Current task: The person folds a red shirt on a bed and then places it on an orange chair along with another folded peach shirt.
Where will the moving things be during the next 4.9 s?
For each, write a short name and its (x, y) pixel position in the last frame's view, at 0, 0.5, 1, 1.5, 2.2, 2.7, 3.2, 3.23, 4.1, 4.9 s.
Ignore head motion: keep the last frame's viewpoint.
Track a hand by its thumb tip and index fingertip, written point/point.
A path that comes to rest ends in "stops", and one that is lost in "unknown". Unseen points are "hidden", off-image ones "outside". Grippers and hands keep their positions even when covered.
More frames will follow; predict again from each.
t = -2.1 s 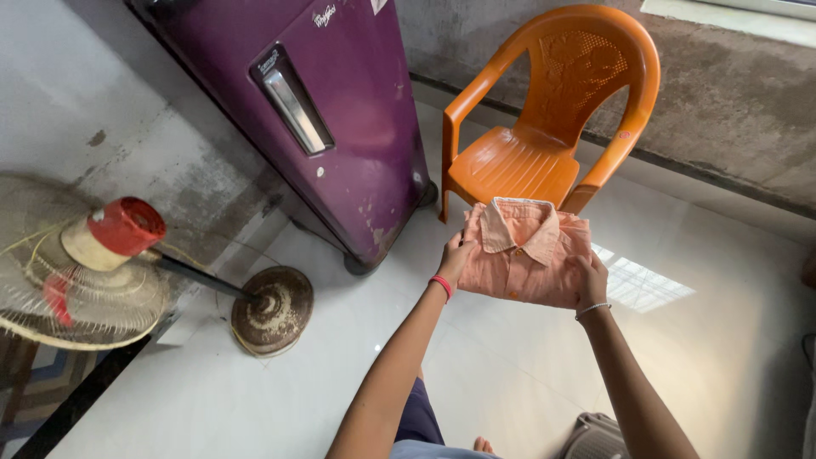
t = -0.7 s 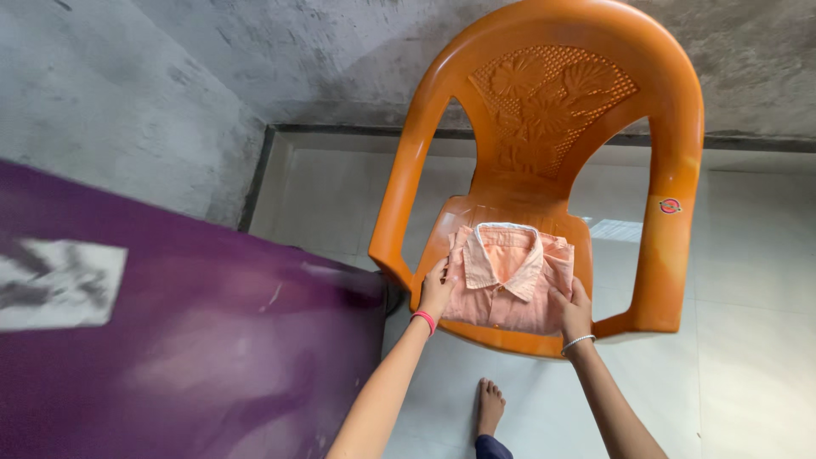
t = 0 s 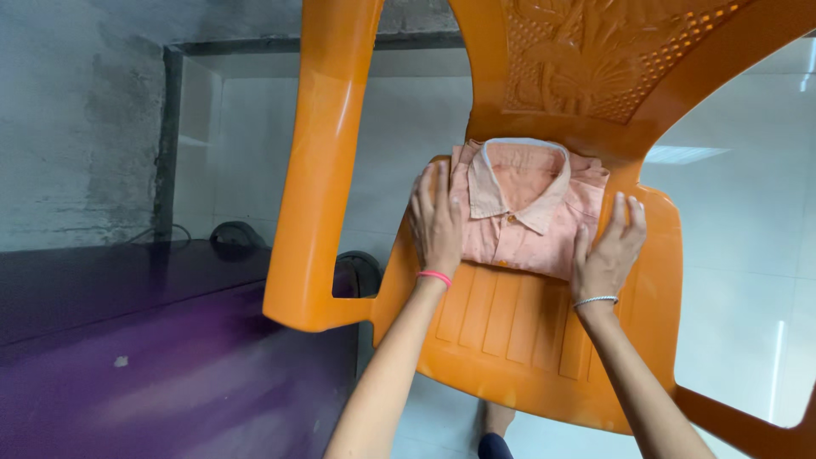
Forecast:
left hand: (454, 200)/(442, 165) (505, 235)/(499, 196) (565, 333)/(610, 281) unknown
right hand: (583, 228)/(622, 197) (512, 228)/(546, 192) (557, 337)/(612, 271) outside unknown

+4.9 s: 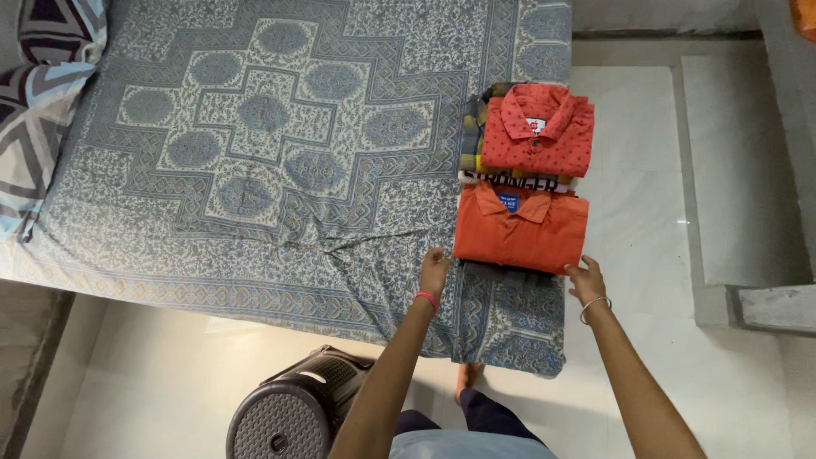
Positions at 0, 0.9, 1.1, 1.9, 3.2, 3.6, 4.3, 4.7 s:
folded orange-red shirt with blue label: (520, 228) (527, 234) (522, 235) (250, 375) outside outside outside outside
left hand: (449, 253)/(443, 241) (471, 232)/(475, 231) (462, 236)/(468, 230) (176, 399)/(199, 375) outside outside outside outside
right hand: (564, 263)/(582, 254) (570, 240)/(570, 242) (569, 250)/(567, 243) (288, 309)/(290, 305) outside outside outside outside

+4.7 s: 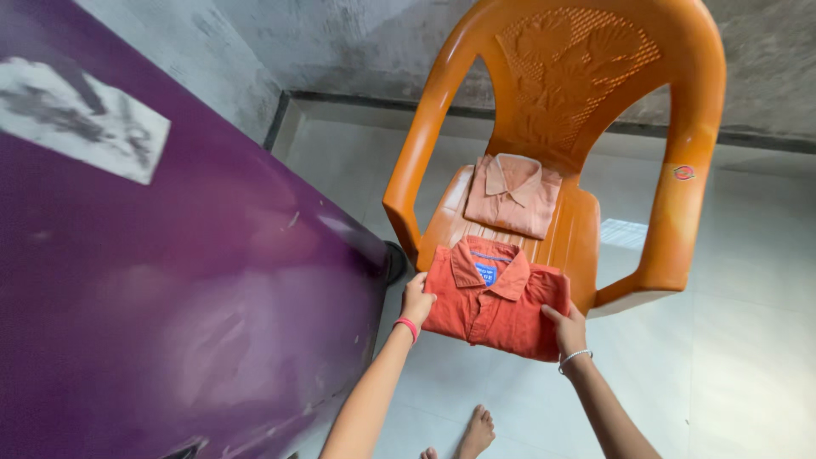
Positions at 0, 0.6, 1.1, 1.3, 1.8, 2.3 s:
folded orange-red shirt with blue label: (495, 300) (499, 254) (501, 262) stops
left hand: (434, 296)/(435, 274) (445, 251)/(443, 232) (484, 258)/(475, 229) (482, 260)/(471, 231) (528, 304)/(556, 272) (621, 416)/(673, 388)
right hand: (547, 306)/(548, 295) (538, 265)/(541, 256) (491, 247)/(509, 223) (490, 250)/(509, 227) (521, 312)/(556, 276) (616, 422)/(674, 385)

